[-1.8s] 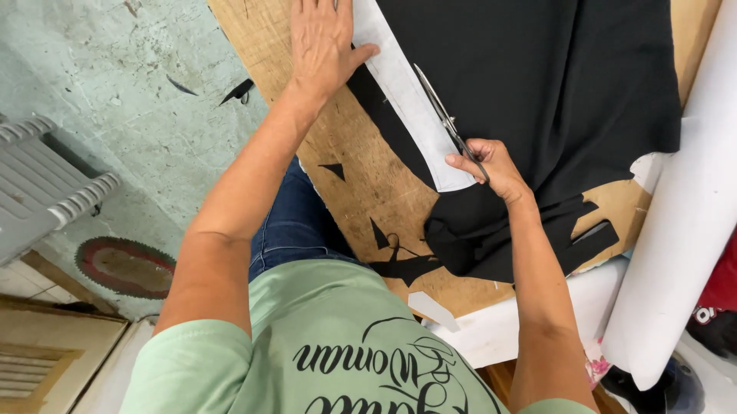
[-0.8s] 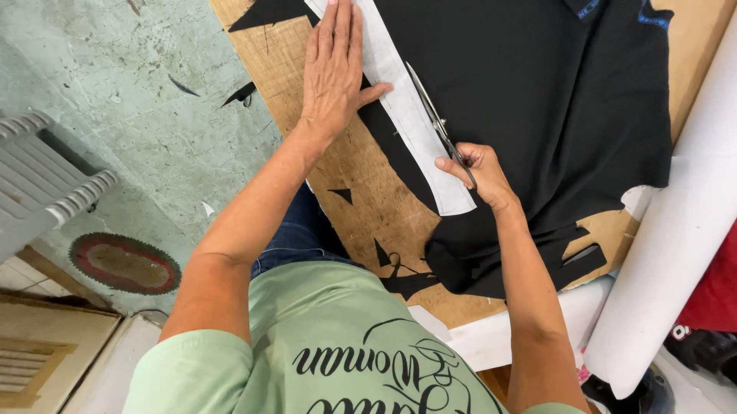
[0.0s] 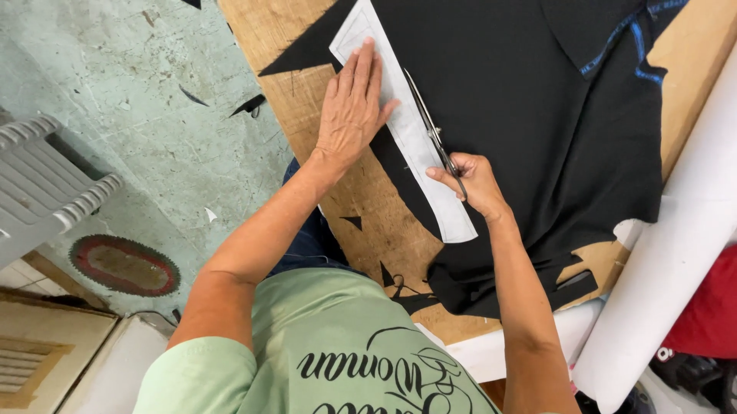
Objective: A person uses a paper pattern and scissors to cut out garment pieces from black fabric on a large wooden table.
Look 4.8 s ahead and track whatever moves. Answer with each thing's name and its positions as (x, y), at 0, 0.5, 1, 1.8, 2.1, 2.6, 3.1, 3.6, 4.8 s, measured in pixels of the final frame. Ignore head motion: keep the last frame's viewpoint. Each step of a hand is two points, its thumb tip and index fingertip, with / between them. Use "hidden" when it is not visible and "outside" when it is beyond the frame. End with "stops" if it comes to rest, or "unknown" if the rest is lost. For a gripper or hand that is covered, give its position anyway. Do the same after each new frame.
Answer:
metal tailor's scissors: (434, 135) (423, 110) (415, 87) (404, 62) (422, 131) (354, 198) (323, 137) (294, 107) (296, 75)
triangular black fabric scrap: (305, 49) (305, 49) (305, 49) (305, 49) (305, 49) (305, 49) (305, 49) (305, 49) (300, 33)
left hand: (397, 96)/(376, 55) (350, 67)/(368, 39) (364, 69)/(367, 35) (364, 69)/(367, 36) (365, 71)/(367, 43) (332, 1)/(367, 4) (309, 1)/(363, 19) (303, 6)/(358, 13) (298, 16)/outside
right hand: (428, 171)/(466, 180) (416, 147)/(460, 155) (411, 128)/(435, 141) (398, 105)/(422, 120) (420, 165)/(426, 184) (367, 214)/(365, 239) (339, 158)/(327, 190) (269, 130)/(265, 159) (263, 98)/(257, 136)

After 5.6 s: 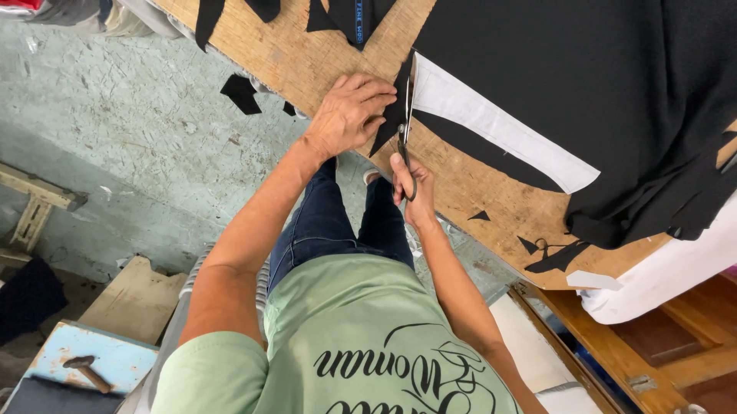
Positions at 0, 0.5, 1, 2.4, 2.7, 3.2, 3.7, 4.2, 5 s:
metal tailor's scissors: (404, 131) (405, 121) (393, 175) (592, 256) (599, 242) (587, 225) (586, 218) (578, 212) (574, 197)
triangular black fabric scrap: (393, 115) (390, 117) (344, 97) hidden hidden hidden hidden hidden hidden
left hand: (382, 118)/(395, 99) (386, 119)/(393, 105) (327, 85)/(336, 81) (536, 222)/(553, 207) (537, 218)/(557, 205) (544, 214)/(558, 200) (545, 214)/(562, 199) (543, 212)/(562, 198) (551, 214)/(562, 202)
right hand: (393, 157)/(400, 185) (390, 148)/(399, 175) (390, 204)/(417, 214) (597, 270)/(600, 285) (607, 258)/(615, 271) (602, 240)/(607, 253) (596, 244)/(608, 247) (586, 240)/(602, 242) (587, 222)/(605, 224)

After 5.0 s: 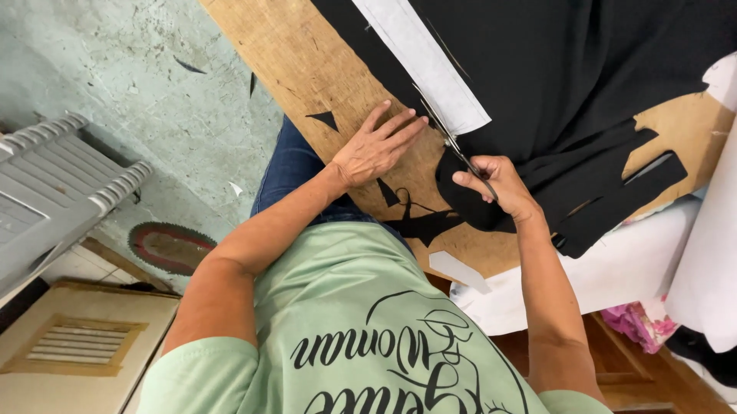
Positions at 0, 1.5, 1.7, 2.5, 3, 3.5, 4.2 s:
metal tailor's scissors: (450, 140) (420, 104) (412, 88) (384, 58) (363, 27) (355, 12) outside
left hand: (405, 138)/(424, 126) (399, 138)/(412, 116) (397, 138)/(412, 117) (392, 137)/(410, 118) (393, 140)/(411, 118) (389, 114)/(396, 75) (386, 115)/(399, 81)
right hand: (455, 177)/(475, 186) (427, 143)/(451, 153) (418, 124)/(441, 137) (392, 95)/(419, 109) (375, 66)/(404, 82) (370, 47)/(397, 68) (352, 29)/(385, 36)

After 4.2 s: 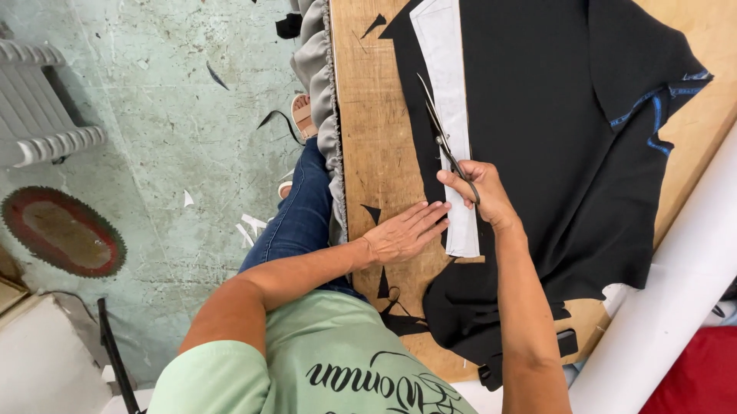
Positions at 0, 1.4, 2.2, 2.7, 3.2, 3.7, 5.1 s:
metal tailor's scissors: (442, 140) (428, 119) (411, 81) (410, 80) (497, 375) (520, 368) (732, 304)
white collar pattern piece: (454, 124) (454, 124) (454, 124) (454, 124) (454, 147) (448, 128) (438, 73)
large black fabric: (558, 161) (558, 161) (558, 161) (558, 161) (558, 161) (558, 161) (529, 184)
left hand: (426, 234)/(452, 219) (432, 116)/(392, 24) (429, 116)/(388, 18) (423, 111)/(381, 14) (432, 23)/outside (421, 6)/outside unknown
right hand: (439, 173)/(457, 188) (431, 164)/(470, 175) (417, 129)/(456, 144) (407, 122)/(445, 135) (393, 278)/(418, 291) (395, 309)/(412, 303) (460, 287)/(475, 291)

